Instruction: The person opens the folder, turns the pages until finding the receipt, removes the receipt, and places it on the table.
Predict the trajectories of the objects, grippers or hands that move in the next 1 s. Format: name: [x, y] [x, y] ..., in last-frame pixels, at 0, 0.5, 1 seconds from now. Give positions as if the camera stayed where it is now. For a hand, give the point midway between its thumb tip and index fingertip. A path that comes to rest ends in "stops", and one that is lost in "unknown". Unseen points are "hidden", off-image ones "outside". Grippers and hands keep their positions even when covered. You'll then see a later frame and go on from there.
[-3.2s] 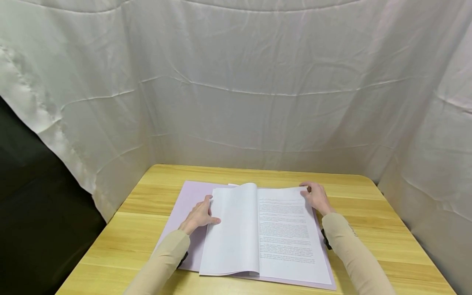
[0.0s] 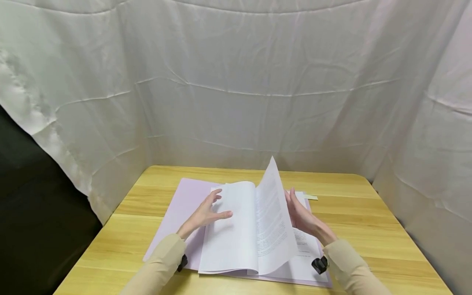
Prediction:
white printed page: [274, 222] [267, 221] [251, 220]
left hand: [228, 201] [232, 197] [236, 193]

